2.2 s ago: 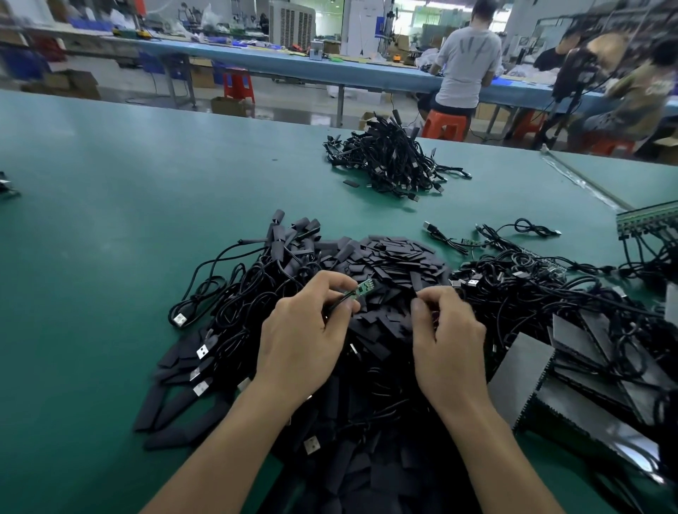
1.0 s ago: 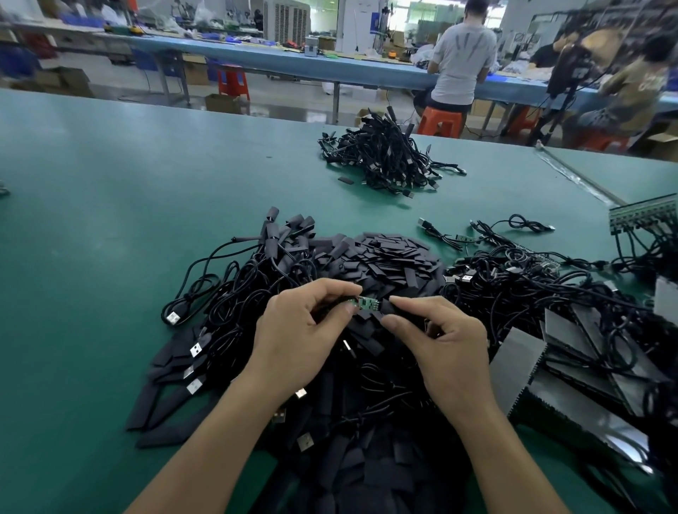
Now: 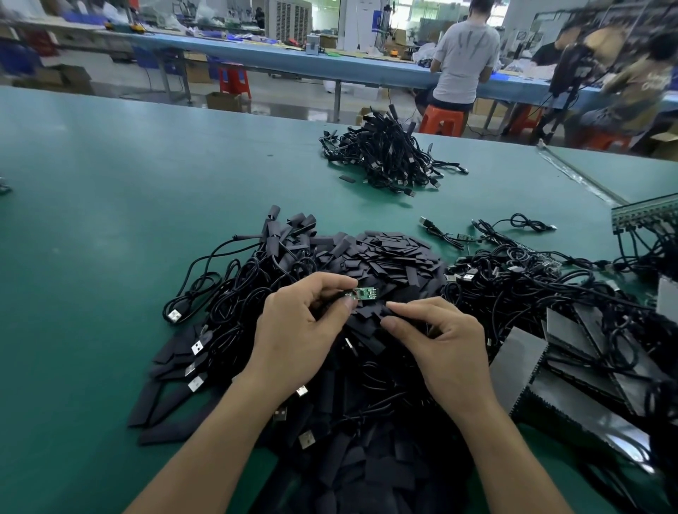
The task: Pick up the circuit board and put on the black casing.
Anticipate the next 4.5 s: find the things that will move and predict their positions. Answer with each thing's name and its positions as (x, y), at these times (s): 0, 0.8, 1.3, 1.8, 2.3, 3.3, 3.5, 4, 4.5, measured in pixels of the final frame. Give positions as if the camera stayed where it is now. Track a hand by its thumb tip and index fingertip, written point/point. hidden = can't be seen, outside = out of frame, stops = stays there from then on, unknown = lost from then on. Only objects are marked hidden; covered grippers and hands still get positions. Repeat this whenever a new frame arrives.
small green circuit board with USB cable: (364, 294) (356, 285) (366, 285) (367, 292) (361, 286) (357, 286) (357, 287) (355, 284) (351, 276)
black casing sleeve: (390, 313) (395, 288) (374, 310) (382, 324) (374, 323) hidden hidden hidden hidden
left hand: (350, 298)/(356, 282) (343, 293)/(351, 277) (356, 299)/(357, 280) (365, 304)/(362, 282) (350, 298)/(353, 283) (342, 292)/(348, 284) (343, 292)/(349, 284) (343, 290)/(348, 283) (331, 290)/(351, 277)
right hand: (382, 322)/(387, 303) (407, 291)/(400, 275) (377, 318)/(370, 308) (355, 331)/(356, 299) (359, 325)/(367, 310) (382, 320)/(405, 304) (399, 307)/(398, 304) (388, 308)/(385, 299) (393, 303)/(400, 296)

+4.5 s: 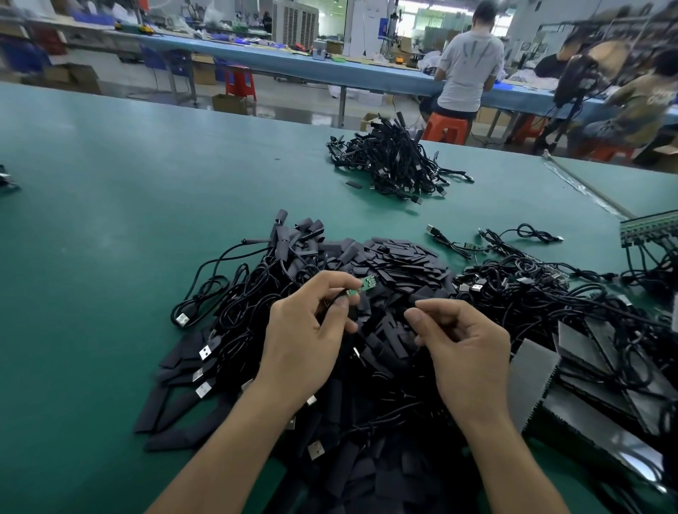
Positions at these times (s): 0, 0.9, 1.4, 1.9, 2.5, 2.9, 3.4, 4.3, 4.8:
small green circuit board with USB cable: (363, 285) (377, 304) (376, 303) (371, 296) (378, 302) (378, 299) (376, 300) (351, 277) (346, 273)
black casing sleeve: (408, 306) (390, 327) (388, 331) (386, 322) (389, 329) (394, 337) (393, 339) hidden hidden
left hand: (342, 299)/(364, 287) (372, 317)/(373, 297) (364, 323)/(372, 300) (364, 320)/(369, 296) (370, 319)/(375, 299) (370, 317)/(374, 297) (366, 319)/(373, 299) (334, 291)/(349, 274) (329, 287)/(339, 269)
right hand: (405, 313)/(413, 307) (370, 333)/(374, 309) (369, 334)/(374, 310) (398, 329)/(392, 323) (369, 337)/(379, 310) (371, 329)/(375, 306) (367, 334)/(370, 318) (395, 306)/(392, 297) (357, 291)/(375, 296)

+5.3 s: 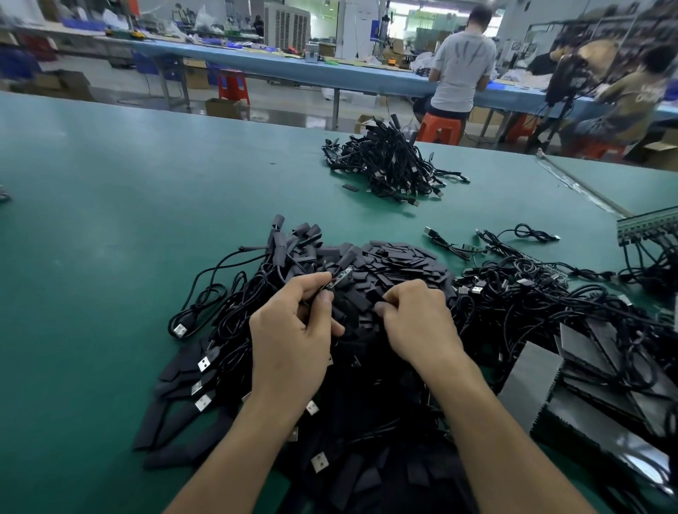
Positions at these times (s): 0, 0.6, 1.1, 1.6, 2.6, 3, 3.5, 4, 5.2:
small green circuit board with USB cable: (340, 278) (341, 278) (359, 286) (360, 288) (373, 308) (374, 316) (374, 324) stops
black casing sleeve: hidden (362, 283) (365, 318) (374, 328) (399, 318) (398, 317) (403, 331) (405, 330) (396, 331)
left hand: (327, 292)/(336, 275) (327, 292)/(336, 275) (349, 302)/(352, 280) (354, 304)/(357, 282) (347, 304)/(368, 296) (347, 311)/(370, 304) (348, 315)/(372, 312) (364, 321)/(380, 316) (368, 320)/(370, 311)
right hand: (379, 299)/(382, 309) (368, 278)/(366, 278) (362, 324)/(358, 310) (351, 331)/(353, 304) (396, 326)/(397, 309) (397, 333)/(399, 305) (395, 345)/(393, 317) (397, 336)/(393, 312) (383, 336)/(385, 312)

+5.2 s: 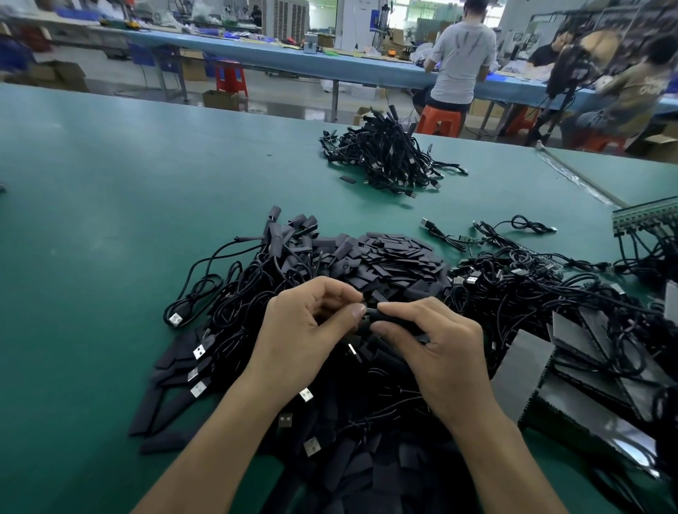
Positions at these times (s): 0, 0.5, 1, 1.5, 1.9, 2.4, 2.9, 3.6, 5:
small green circuit board with USB cable: (367, 313) (366, 311) (358, 300) (370, 302) (277, 203) hidden hidden hidden hidden
black casing sleeve: (390, 320) (388, 320) (372, 297) (381, 299) (283, 197) hidden hidden hidden hidden
grey cardboard strip: (521, 373) (521, 373) (521, 373) (521, 373) (550, 373) (554, 334) hidden hidden hidden
green circuit board panel with cables: hidden hidden hidden hidden hidden hidden (463, 288) (531, 212) outside
stack of cardboard strips and cabled boards: (596, 384) (596, 384) (596, 384) (596, 384) (596, 384) (596, 384) (596, 384) (596, 384) (537, 300)
left hand: (362, 309)/(364, 300) (360, 312)/(364, 294) (350, 300)/(349, 292) (365, 314)/(367, 300) (270, 208)/(268, 218) (363, 265)/(360, 261) (445, 283)/(449, 275) (478, 194)/(485, 192) (622, 433)/(560, 301)
right hand: (376, 325)/(379, 301) (369, 322)/(375, 295) (379, 308)/(390, 288) (392, 299)/(394, 297) (481, 351)/(500, 325) (515, 310)/(506, 271) (478, 273)/(476, 279) (609, 250)/(614, 232) outside/(478, 17)

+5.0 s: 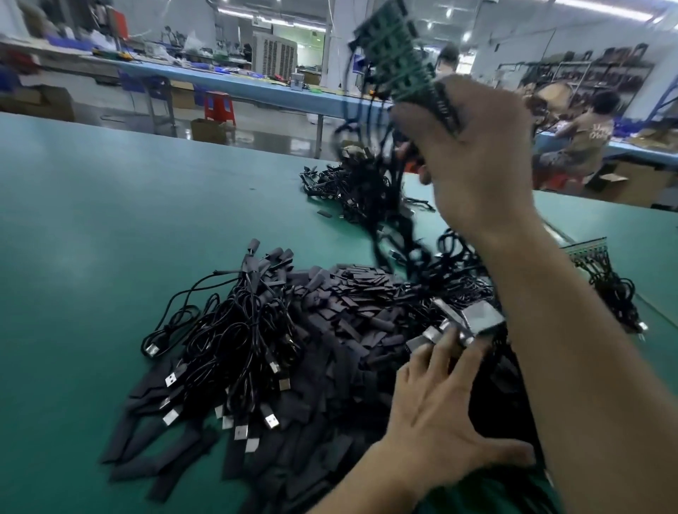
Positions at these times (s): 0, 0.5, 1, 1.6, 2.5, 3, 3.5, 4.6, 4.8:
green circuit board panel with cables: (403, 61) (344, 143) (440, 230) (428, 277) (388, 362) (388, 384) (472, 377) (487, 447) (487, 447)
small green circuit board with USB cable: hidden hidden hidden hidden hidden (372, 352) (304, 289) (334, 308) (333, 308)
stack of cardboard strips and cabled boards: (471, 334) (509, 337) (541, 341) (512, 355) stops
right hand: (397, 99)/(403, 120) (348, 148)/(359, 181) (435, 228)/(441, 249) (431, 268)/(443, 271) (369, 348)/(375, 352) (367, 358)/(367, 369) (449, 345)/(453, 345) (386, 320)/(397, 297) (389, 316)/(387, 300)

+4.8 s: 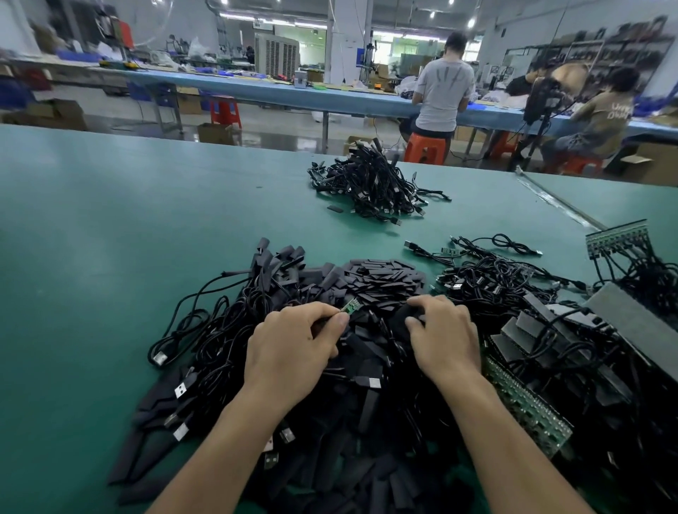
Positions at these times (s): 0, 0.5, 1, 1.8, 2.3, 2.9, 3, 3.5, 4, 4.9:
small green circuit board with USB cable: (351, 307) (372, 323) (366, 333) (364, 343) (367, 346) (368, 351) (367, 351) (364, 359) (365, 358) (359, 351)
black casing sleeve: (410, 313) (393, 324) (394, 351) (398, 355) (392, 349) (392, 350) (394, 351) (394, 355) (396, 357) (384, 355)
left hand: (346, 311)/(348, 318) (354, 333)/(372, 324) (354, 337)/(369, 318) (346, 343)/(363, 337) (346, 344)/(363, 342) (345, 343)/(369, 351) (345, 341)/(369, 350) (348, 347)/(368, 357) (347, 347)/(369, 355) (350, 343)/(348, 334)
right hand: (410, 313)/(407, 297) (401, 316)/(397, 317) (378, 362)/(381, 342) (375, 370)/(382, 342) (388, 352)/(389, 343) (390, 356)/(388, 346) (386, 363)/(384, 346) (380, 366)/(380, 340) (378, 369)/(380, 345) (374, 366)/(377, 340)

